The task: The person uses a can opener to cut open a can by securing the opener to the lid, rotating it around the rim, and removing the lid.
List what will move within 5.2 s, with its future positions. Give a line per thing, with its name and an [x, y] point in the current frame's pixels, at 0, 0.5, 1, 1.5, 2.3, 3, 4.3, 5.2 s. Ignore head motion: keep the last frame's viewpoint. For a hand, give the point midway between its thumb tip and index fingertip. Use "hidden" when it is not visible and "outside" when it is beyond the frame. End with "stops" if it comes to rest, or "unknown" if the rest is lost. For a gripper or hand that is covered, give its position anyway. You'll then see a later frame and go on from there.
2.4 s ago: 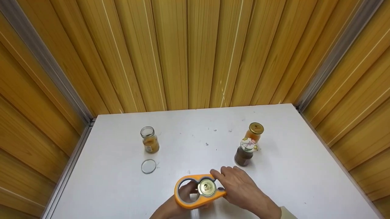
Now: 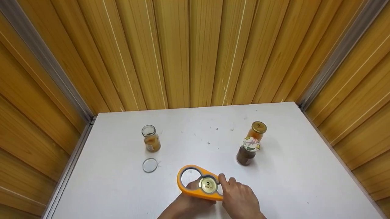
orange and grey jar opener: [205, 184] [204, 186] [204, 189] [204, 189] [213, 180] [229, 183] [235, 183] [238, 183]
slim glass jar of orange jam: hidden hidden [205, 195] [204, 194] [205, 191] [207, 187] [187, 139] [181, 131]
gold metal jar lid: [208, 185] [208, 186] [208, 186] [208, 186] [217, 177] [233, 181] [238, 182] [241, 182]
left hand: [222, 190] [219, 193] [217, 190] [215, 190] [216, 194] [217, 191] [194, 140] [186, 132]
right hand: [226, 188] [225, 184] [222, 179] [220, 177] [229, 169] [246, 178] [252, 182] [254, 183]

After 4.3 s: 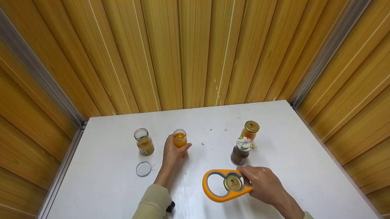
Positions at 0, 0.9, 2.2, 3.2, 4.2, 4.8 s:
orange and grey jar opener: [229, 184] [232, 184] [229, 181] [220, 184] [214, 191] [213, 192]
slim glass jar of orange jam: [180, 141] [174, 133] stops
gold metal jar lid: [233, 182] [235, 183] [233, 180] [224, 182] [219, 189] [217, 191]
left hand: [187, 141] [179, 133] [177, 142] [215, 179] [218, 189] [220, 189]
right hand: [246, 181] [249, 182] [244, 178] [236, 180] [232, 186] [230, 187]

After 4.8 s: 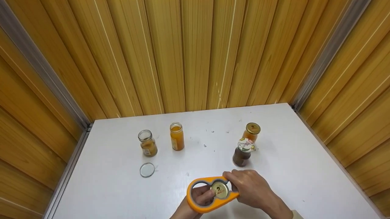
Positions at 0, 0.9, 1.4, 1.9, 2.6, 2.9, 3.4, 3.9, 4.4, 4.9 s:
gold metal jar lid: [219, 190] [217, 192] [207, 197] [183, 176] [175, 160] stops
left hand: [222, 189] [222, 191] [211, 197] [186, 177] [178, 160] [180, 161] [180, 162] [181, 167] [180, 167] [186, 166]

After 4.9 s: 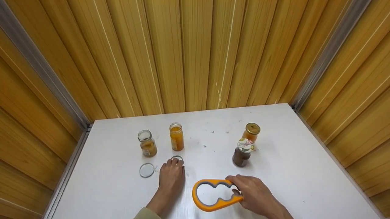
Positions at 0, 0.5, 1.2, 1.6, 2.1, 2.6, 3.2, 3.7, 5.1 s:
orange and grey jar opener: [219, 194] [229, 189] [251, 169] [261, 166] [268, 166] [265, 165] [262, 165] [254, 166] [210, 180]
glass jar of dark brown jam: [241, 156] [241, 156] [241, 156] [241, 156] [241, 153] [240, 154] [232, 162] [222, 170] [201, 192]
white floral jar lid: [246, 145] [246, 145] [246, 145] [246, 145] [246, 144] [244, 145] [236, 151] [225, 160] [201, 182]
left hand: [186, 166] [197, 165] [228, 160] [240, 156] [247, 152] [247, 153] [240, 159] [230, 168] [208, 192]
right hand: [232, 190] [241, 185] [264, 169] [274, 168] [281, 169] [278, 167] [275, 168] [267, 168] [225, 177]

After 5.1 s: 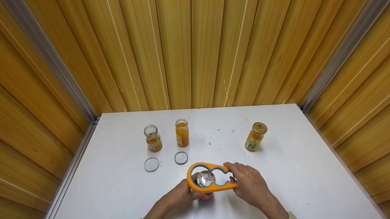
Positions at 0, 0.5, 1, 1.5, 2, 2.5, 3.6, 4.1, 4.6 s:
orange and grey jar opener: [214, 178] [206, 183] [202, 184] stops
left hand: [212, 189] [210, 188] [212, 188] [212, 190] [212, 188] [210, 191] [211, 188] [212, 189] [212, 180]
right hand: [230, 175] [223, 179] [221, 179] [220, 176] [224, 177] [224, 185] [223, 186] [222, 183] [224, 187]

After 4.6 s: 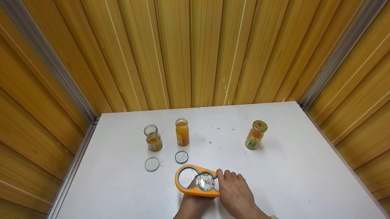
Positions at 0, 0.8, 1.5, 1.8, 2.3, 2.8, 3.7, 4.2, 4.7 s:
orange and grey jar opener: [202, 181] [203, 181] [204, 184] [205, 185] [207, 188] [207, 191] [225, 180] [236, 180] [241, 177]
glass jar of dark brown jam: hidden hidden hidden [205, 192] [205, 192] [205, 193] [210, 186] [209, 175] [211, 161]
white floral jar lid: [205, 182] [205, 181] [207, 182] [208, 184] [210, 186] [210, 187] [229, 178] [239, 179] [244, 176]
left hand: [212, 179] [203, 172] [217, 185] [218, 189] [214, 190] [214, 192] [219, 193] [220, 180] [219, 165]
right hand: [225, 186] [226, 184] [224, 180] [223, 178] [219, 176] [219, 177] [238, 173] [249, 175] [255, 175]

